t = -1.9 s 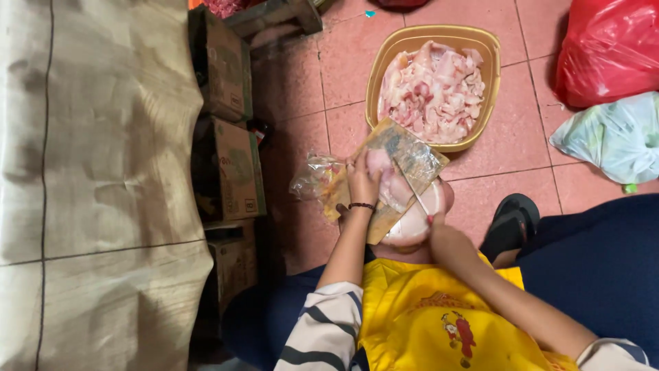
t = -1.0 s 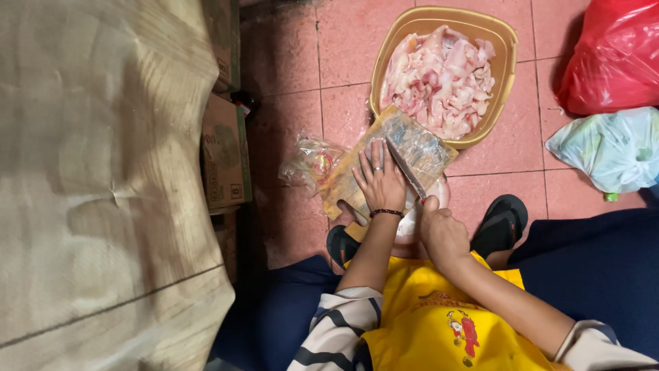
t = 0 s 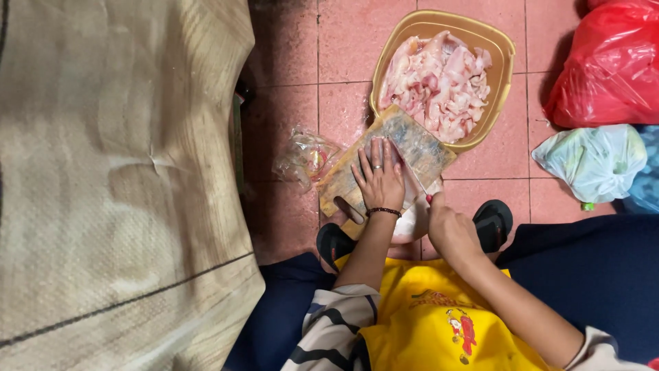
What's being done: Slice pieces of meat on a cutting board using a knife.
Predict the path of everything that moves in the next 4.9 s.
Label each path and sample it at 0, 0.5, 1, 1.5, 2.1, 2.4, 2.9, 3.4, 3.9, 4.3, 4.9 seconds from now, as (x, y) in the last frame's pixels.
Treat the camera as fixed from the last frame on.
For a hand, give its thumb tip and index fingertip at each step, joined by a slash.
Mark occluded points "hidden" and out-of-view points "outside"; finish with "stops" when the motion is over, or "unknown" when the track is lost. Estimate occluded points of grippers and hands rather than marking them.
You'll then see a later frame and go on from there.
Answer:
red-handled knife: (416, 177) (415, 184) (411, 160) (421, 183) (419, 181) (412, 167) (413, 170) (408, 165) (410, 168) (420, 163) (417, 169)
pale pink piece of meat: (396, 170) (398, 171) (397, 167) (389, 159) stops
right hand: (431, 209)/(438, 209) (441, 223)/(442, 213) (432, 187)/(436, 183) (443, 212)/(447, 209) (437, 208)/(443, 210) (426, 195)/(434, 191) (427, 199)/(435, 194) (423, 194)/(430, 188) (426, 196)/(433, 188) (432, 192)/(438, 189) (440, 195)/(443, 191)

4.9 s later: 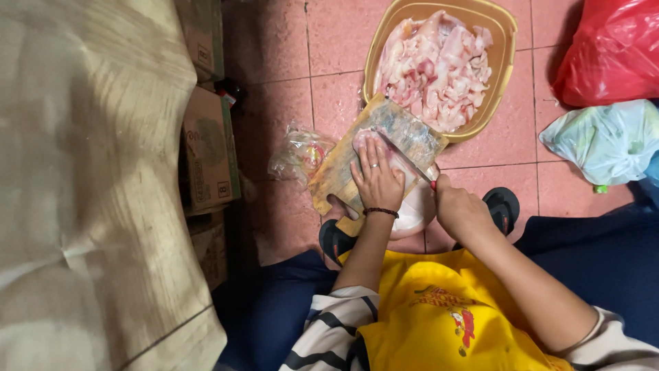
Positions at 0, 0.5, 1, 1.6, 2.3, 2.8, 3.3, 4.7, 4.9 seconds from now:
red-handled knife: (416, 168) (416, 156) (410, 172) (401, 158) (411, 173) (417, 186) (444, 159) (548, 152) (456, 187)
pale pink piece of meat: (387, 158) (387, 157) (382, 159) (383, 156) (380, 155) (379, 159) (384, 174) (375, 175) (379, 167)
wooden cutting board: (377, 162) (377, 162) (377, 162) (377, 162) (377, 162) (377, 162) (386, 174) (376, 168) (376, 168)
left hand: (396, 171)/(377, 140) (394, 171)/(376, 141) (393, 173)/(374, 143) (393, 170)/(375, 140) (392, 169)/(374, 141) (390, 171)/(373, 143) (370, 148)/(378, 143) (355, 174)/(353, 173) (360, 198)/(352, 208)
right hand: (440, 196)/(444, 191) (438, 186)/(443, 184) (428, 202)/(438, 196) (418, 187)/(422, 175) (425, 206)/(436, 197) (435, 215)/(439, 208) (467, 200)/(473, 187) (571, 200)/(583, 193) (479, 231)/(484, 230)

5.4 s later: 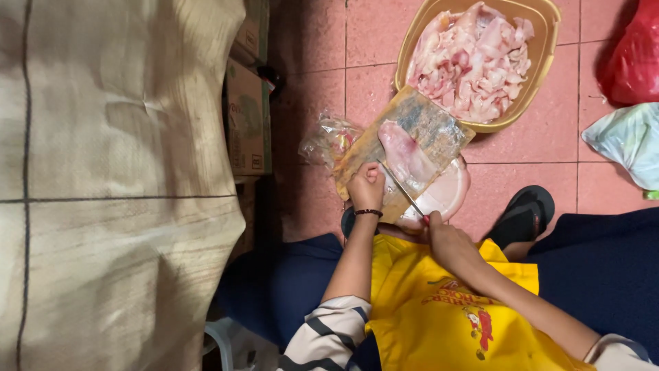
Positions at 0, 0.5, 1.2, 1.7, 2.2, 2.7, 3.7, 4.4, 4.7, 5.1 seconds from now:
red-handled knife: (409, 198) (409, 194) (410, 193) (397, 178) (398, 181) (416, 193) (418, 189) (412, 193) (420, 191) (419, 194)
left hand: (381, 177)/(379, 168) (382, 172)/(381, 168) (385, 172)/(382, 170) (384, 174)/(381, 170) (385, 176)/(381, 173) (389, 175)/(382, 171) (392, 178)/(384, 175) (361, 170)/(354, 170) (309, 172)/(314, 174) (322, 155)/(322, 149)
right hand: (430, 235)/(431, 228) (433, 236)/(432, 225) (438, 225)/(440, 219) (418, 211)/(421, 201) (419, 212)/(421, 203) (440, 228)/(446, 213) (436, 222)/(444, 219) (427, 231)/(440, 223) (438, 228)/(450, 219) (437, 228)/(448, 220)

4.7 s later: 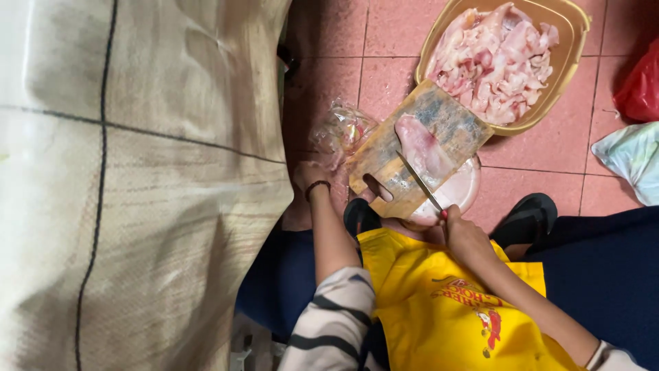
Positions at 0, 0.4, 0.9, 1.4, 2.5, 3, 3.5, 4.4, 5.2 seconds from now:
red-handled knife: (425, 190) (424, 192) (422, 194) (461, 169) (483, 158) (466, 162) (463, 149) (436, 161) (430, 145)
pale pink piece of meat: (423, 148) (423, 148) (423, 148) (410, 148) (507, 108) (412, 144) (402, 149) (394, 135) (394, 132)
clear plastic bag of scraps: (341, 132) (340, 137) (342, 137) (327, 131) stops
left hand: (309, 164)/(314, 166) (321, 148)/(321, 143) (325, 126)/(319, 128) (402, 162)/(383, 148) (433, 133)/(436, 121) (372, 158)/(361, 151) (358, 166)/(357, 162) (419, 142)/(411, 131) (411, 137)/(410, 136)
right hand: (442, 228)/(453, 220) (441, 228)/(451, 221) (441, 226)/(449, 222) (474, 208)/(484, 205) (490, 197)/(495, 196) (477, 197)/(479, 194) (482, 183)/(487, 181) (461, 203)/(460, 193) (450, 171)/(448, 174)

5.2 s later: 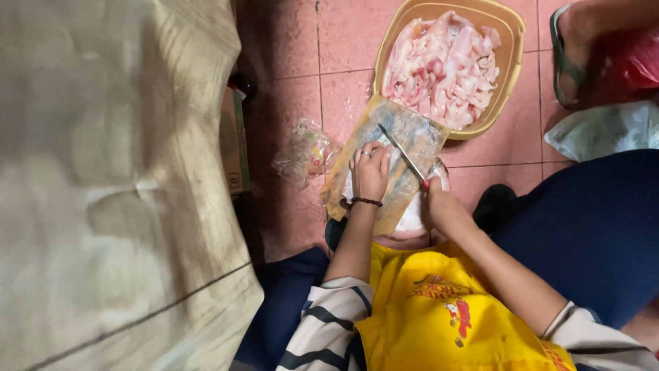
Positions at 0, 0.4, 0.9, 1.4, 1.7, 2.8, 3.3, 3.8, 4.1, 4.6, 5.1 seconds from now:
red-handled knife: (410, 163) (413, 169) (410, 169) (413, 169) (411, 175) (394, 156) (420, 159) (421, 164) (426, 170) (407, 158) (409, 160)
pale pink piece of meat: (371, 169) (368, 173) (368, 173) (371, 172) (369, 177) (369, 173) (376, 163) (395, 173) (397, 175) (397, 170) (393, 170)
left hand: (391, 155)/(389, 153) (398, 164)/(394, 162) (398, 164)/(391, 162) (396, 168)/(390, 162) (396, 164)/(389, 158) (393, 161)/(387, 157) (376, 167)/(358, 151) (391, 168)/(384, 153) (412, 174)/(404, 165) (409, 170)/(403, 162) (406, 172)/(399, 162)
right hand: (432, 190)/(430, 191) (444, 200)/(441, 198) (438, 204)/(435, 194) (437, 196)/(435, 195) (437, 212)/(437, 198) (418, 183)/(416, 180) (440, 189)/(444, 190) (436, 192)/(443, 194) (439, 194)/(445, 201) (430, 191)/(428, 190) (435, 191)/(433, 184)

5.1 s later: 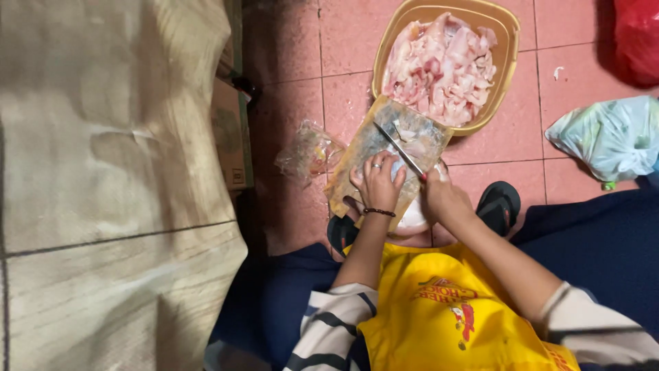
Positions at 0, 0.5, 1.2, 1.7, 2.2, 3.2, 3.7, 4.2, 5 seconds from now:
red-handled knife: (406, 158) (414, 166) (421, 184) (413, 177) (420, 183) (410, 171) (408, 170) (415, 167) (412, 184)
right hand: (432, 187)/(431, 181) (442, 195)/(442, 193) (441, 219)/(443, 216) (441, 201)/(439, 206) (443, 209)/(447, 215) (436, 196)/(439, 191) (436, 200)/(435, 194) (445, 196)/(442, 192) (443, 220)/(442, 205)

